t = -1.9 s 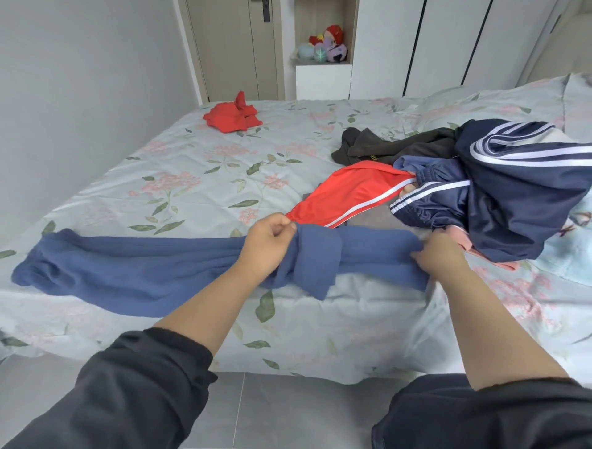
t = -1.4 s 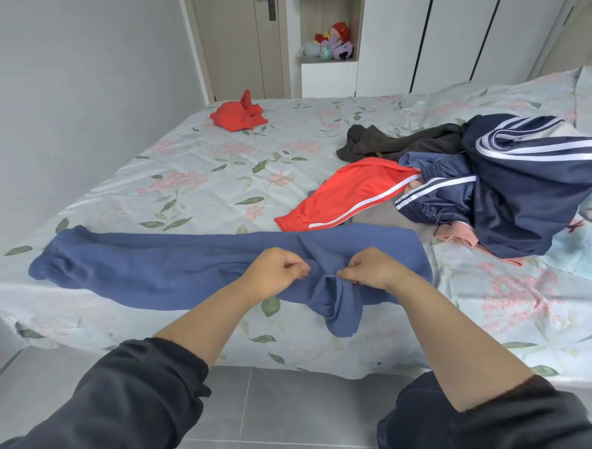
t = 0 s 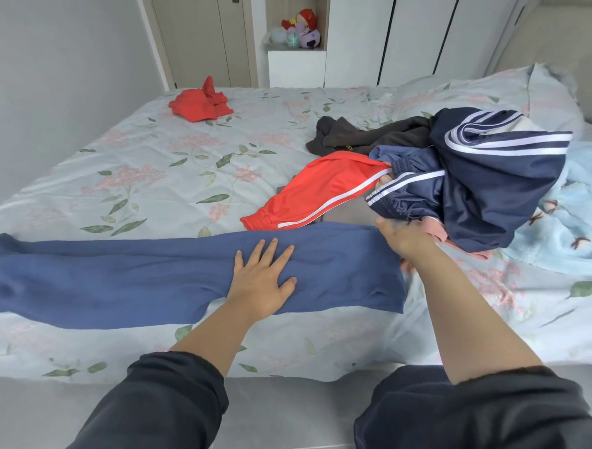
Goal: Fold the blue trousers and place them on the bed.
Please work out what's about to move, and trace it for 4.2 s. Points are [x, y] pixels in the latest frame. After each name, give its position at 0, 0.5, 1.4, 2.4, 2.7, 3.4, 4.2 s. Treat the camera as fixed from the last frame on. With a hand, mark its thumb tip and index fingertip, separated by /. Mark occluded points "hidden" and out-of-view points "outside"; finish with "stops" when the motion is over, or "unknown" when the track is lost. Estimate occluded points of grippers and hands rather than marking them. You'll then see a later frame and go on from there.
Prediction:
blue trousers: [204, 276] [206, 275] [206, 274] [215, 274] [215, 275] [215, 275] [221, 274]
left hand: [292, 273]/[289, 241] [292, 274]/[291, 242] [294, 278]/[294, 246] [321, 277]/[327, 251] [322, 284]/[328, 252] [313, 276]/[312, 249] [142, 285]/[150, 278]
right hand: [376, 219]/[392, 236] [373, 233]/[380, 239] [396, 260]/[403, 268] [398, 226]/[391, 214] [373, 229]/[369, 226] [352, 253]/[360, 236] [226, 244]/[231, 231]

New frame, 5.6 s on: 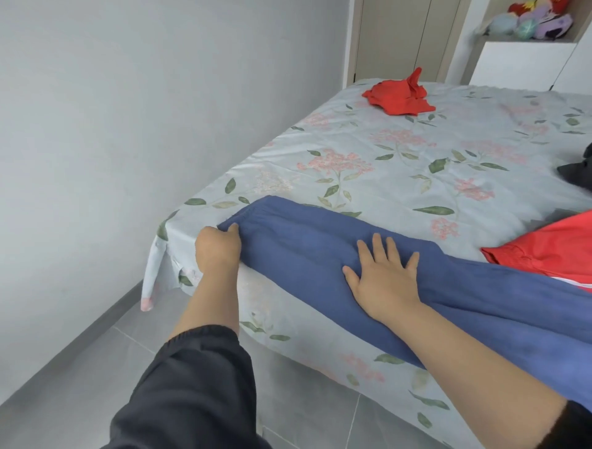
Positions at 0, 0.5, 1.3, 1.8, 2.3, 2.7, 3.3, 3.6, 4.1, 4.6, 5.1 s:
blue trousers: [439, 296] [492, 306] [537, 326] [529, 329] [515, 318] [405, 308] [502, 320] [551, 344] outside outside [571, 372]
left hand: [231, 228]/[224, 239] [306, 196]/[303, 195] [350, 273]/[327, 235] [344, 273]/[325, 280] [322, 272]/[304, 297] [319, 298]/[307, 295] [326, 266]/[320, 283] [332, 277]/[344, 272] [562, 304]/[565, 259] [466, 294]/[453, 299] [503, 330]/[450, 287]
right hand: [347, 262]/[360, 236] [409, 239]/[400, 236] [426, 285]/[442, 248] [403, 296]/[410, 270] [391, 245]/[398, 241] [357, 215]/[367, 225] [392, 258]/[411, 228] [413, 286]/[424, 260] outside/[589, 306] outside [486, 247]/[495, 229]

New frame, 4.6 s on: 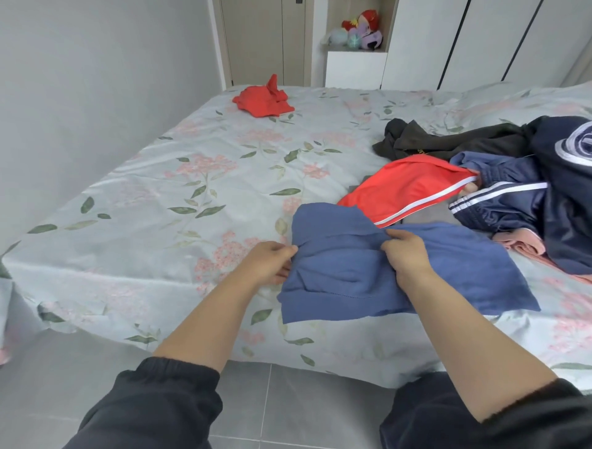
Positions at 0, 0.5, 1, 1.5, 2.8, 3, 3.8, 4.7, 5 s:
blue trousers: [384, 273] [368, 282] [355, 274] [373, 279] [309, 264] [347, 266] [383, 279] [282, 253] [279, 258]
left hand: [294, 248]/[292, 255] [321, 267]/[295, 248] [319, 276]/[308, 249] [300, 322]/[309, 281] [251, 224]/[249, 223] [331, 203]/[322, 190] [358, 270]/[355, 268] [281, 282]/[262, 295] [235, 244]/[228, 256]
right hand: [388, 252]/[376, 241] [309, 211]/[317, 197] [326, 204]/[329, 205] [360, 248]/[369, 233] [338, 257]/[339, 243] [414, 242]/[409, 243] [411, 258]/[423, 251] [327, 238]/[335, 229] [320, 225]/[329, 230]

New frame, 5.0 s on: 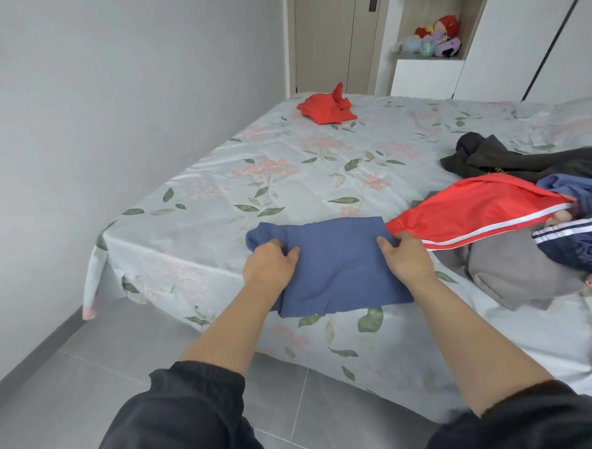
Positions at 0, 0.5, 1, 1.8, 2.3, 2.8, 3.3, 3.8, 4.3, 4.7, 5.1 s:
blue trousers: [333, 266] [337, 258] [320, 268] [329, 269] [339, 265] [337, 263] [340, 267] [338, 261] [334, 263] [324, 263] [327, 256]
left hand: [293, 246]/[285, 257] [286, 220]/[286, 227] [245, 234]/[239, 226] [313, 232]/[316, 220] [301, 242]/[295, 226] [296, 251]/[283, 232] [297, 228]/[278, 210] [282, 221]/[266, 200] [316, 252]/[317, 236] [295, 251]/[290, 225] [301, 291]/[317, 264]
right hand: [379, 238]/[388, 244] [386, 211]/[385, 214] [318, 246]/[321, 225] [332, 241]/[331, 224] [397, 239]/[409, 264] [406, 244]/[413, 260] [379, 235]/[382, 242] [376, 215]/[375, 216] [355, 212]/[354, 195] [345, 241]/[351, 220] [335, 308]/[333, 258]

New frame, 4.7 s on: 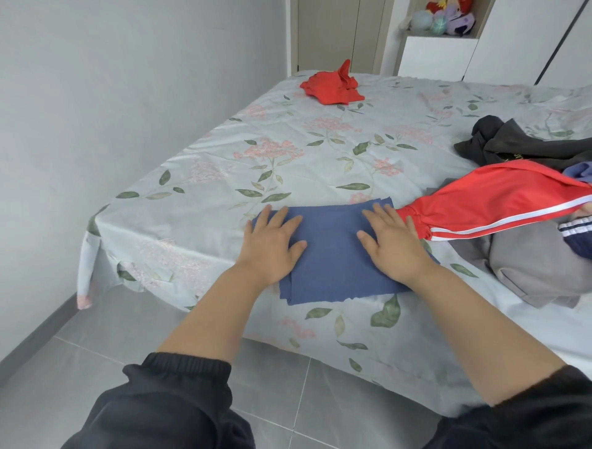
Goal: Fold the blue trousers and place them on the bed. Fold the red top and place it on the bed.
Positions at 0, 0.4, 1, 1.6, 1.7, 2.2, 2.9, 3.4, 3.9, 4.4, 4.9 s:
blue trousers: [333, 253] [336, 245] [318, 209] [201, 110] [196, 122] [203, 193] [193, 196] stops
left hand: [305, 241]/[299, 213] [310, 283]/[328, 255] [251, 191]/[262, 192] [93, 82]/[111, 78] [93, 119]/[111, 113] [191, 211]/[191, 196] [368, 235]/[361, 203] [409, 261]/[400, 232] [423, 262]/[412, 233] [421, 271]/[406, 246] [421, 163]/[405, 134]
right hand: [358, 230]/[364, 207] [347, 301]/[344, 249] [398, 208]/[380, 205] [258, 97]/[243, 95] [242, 135]/[230, 128] [210, 229]/[213, 202] [414, 259]/[429, 221] [478, 265]/[497, 236] [473, 273]/[489, 247] [475, 279]/[491, 264] [473, 166]/[482, 144]

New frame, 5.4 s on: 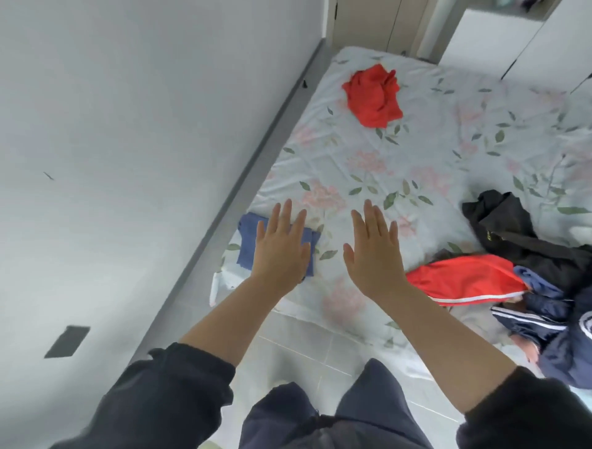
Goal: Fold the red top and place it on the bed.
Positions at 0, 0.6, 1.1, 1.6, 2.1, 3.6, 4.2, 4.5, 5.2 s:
red top: [373, 95] [373, 95] [373, 95] [373, 95] [373, 95] [381, 72] [371, 35] [341, 59] [324, 202]
left hand: [305, 238]/[299, 204] [192, 174]/[183, 144] [113, 116]/[110, 86] [208, 68]/[213, 44] [299, 32]/[310, 14] [380, 75]/[386, 81] [389, 21]/[399, 16] [375, 45]/[401, 31] [353, 189]/[356, 184]
right hand: [347, 243]/[357, 209] [228, 165]/[239, 133] [163, 115]/[182, 87] [235, 81]/[257, 65] [320, 53]/[343, 43] [376, 72]/[394, 78] [374, 41]/[403, 44] [366, 59]/[376, 59] [356, 229]/[368, 253]

